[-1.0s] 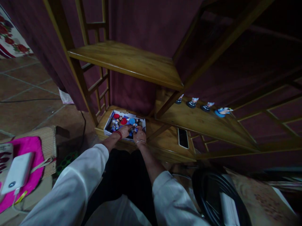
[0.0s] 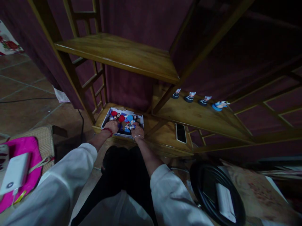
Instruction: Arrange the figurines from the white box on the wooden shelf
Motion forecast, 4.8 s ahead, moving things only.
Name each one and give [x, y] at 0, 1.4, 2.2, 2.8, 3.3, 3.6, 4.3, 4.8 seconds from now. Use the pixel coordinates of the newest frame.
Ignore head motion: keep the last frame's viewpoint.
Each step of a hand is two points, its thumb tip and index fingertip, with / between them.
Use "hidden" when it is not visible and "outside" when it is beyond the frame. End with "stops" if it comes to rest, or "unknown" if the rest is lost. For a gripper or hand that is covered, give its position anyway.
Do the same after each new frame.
left hand: [117, 127]/[119, 125] [119, 129]/[120, 124] [122, 127]/[123, 124] [124, 127]/[127, 125] [127, 129]/[129, 126] [129, 128]/[128, 126] stops

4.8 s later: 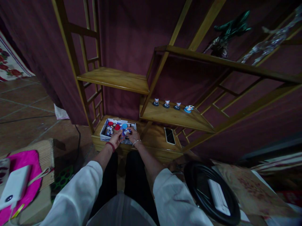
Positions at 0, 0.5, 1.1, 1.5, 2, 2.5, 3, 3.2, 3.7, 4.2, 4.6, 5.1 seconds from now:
left hand: [123, 130]/[122, 131] [121, 130]/[122, 132] [120, 134]/[122, 134] [120, 137]/[120, 134] [121, 137]/[121, 135] [120, 136]/[120, 137] stops
right hand: [127, 133]/[126, 129] [126, 134]/[126, 129] [125, 135]/[125, 131] [124, 136]/[124, 131] [125, 135]/[125, 131] [124, 136]/[124, 131] [124, 136]/[124, 131] [124, 136]/[124, 131] [124, 136]/[123, 131] [125, 137]/[122, 133] [124, 137]/[120, 135] [124, 137]/[120, 135]

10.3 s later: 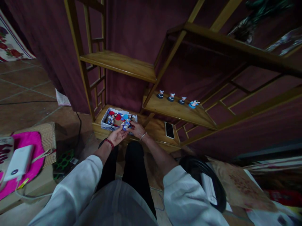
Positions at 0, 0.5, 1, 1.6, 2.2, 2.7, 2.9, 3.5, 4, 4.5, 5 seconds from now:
purple and white figurine: [126, 126] [128, 125] [133, 127] [139, 128] [145, 129] [150, 127] [153, 125] [161, 118] [164, 112] [167, 107] [167, 106]
left hand: [122, 126]/[125, 128] [124, 127]/[127, 129] [130, 127]/[132, 128] [135, 128]/[137, 130] [142, 129]/[141, 129] [146, 128]/[147, 126] [150, 128]/[150, 124] [159, 123]/[159, 118] [163, 117]/[162, 112] [164, 111]/[165, 106] [163, 109]/[164, 105]
right hand: [126, 129]/[126, 125] [127, 131]/[127, 126] [132, 132]/[132, 128] [138, 134]/[140, 132] [143, 135]/[144, 131] [149, 133]/[149, 128] [151, 131]/[152, 126] [159, 124]/[158, 118] [162, 119]/[162, 114] [165, 113]/[165, 108] [166, 111]/[166, 108]

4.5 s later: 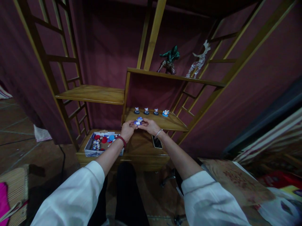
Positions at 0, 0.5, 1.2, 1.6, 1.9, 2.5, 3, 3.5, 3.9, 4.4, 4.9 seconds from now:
purple and white figurine: [139, 121] [140, 120] [139, 117] [138, 117] [138, 116] stops
left hand: [138, 126]/[138, 121] [138, 123]/[138, 120] [135, 121]/[137, 119] [134, 120]/[136, 118] [134, 120]/[137, 118] [133, 120]/[137, 117] [134, 120]/[137, 116] stops
right hand: [138, 127]/[138, 123] [139, 125]/[140, 122] [138, 122]/[138, 120] [137, 121]/[137, 119] [136, 121]/[137, 117] stops

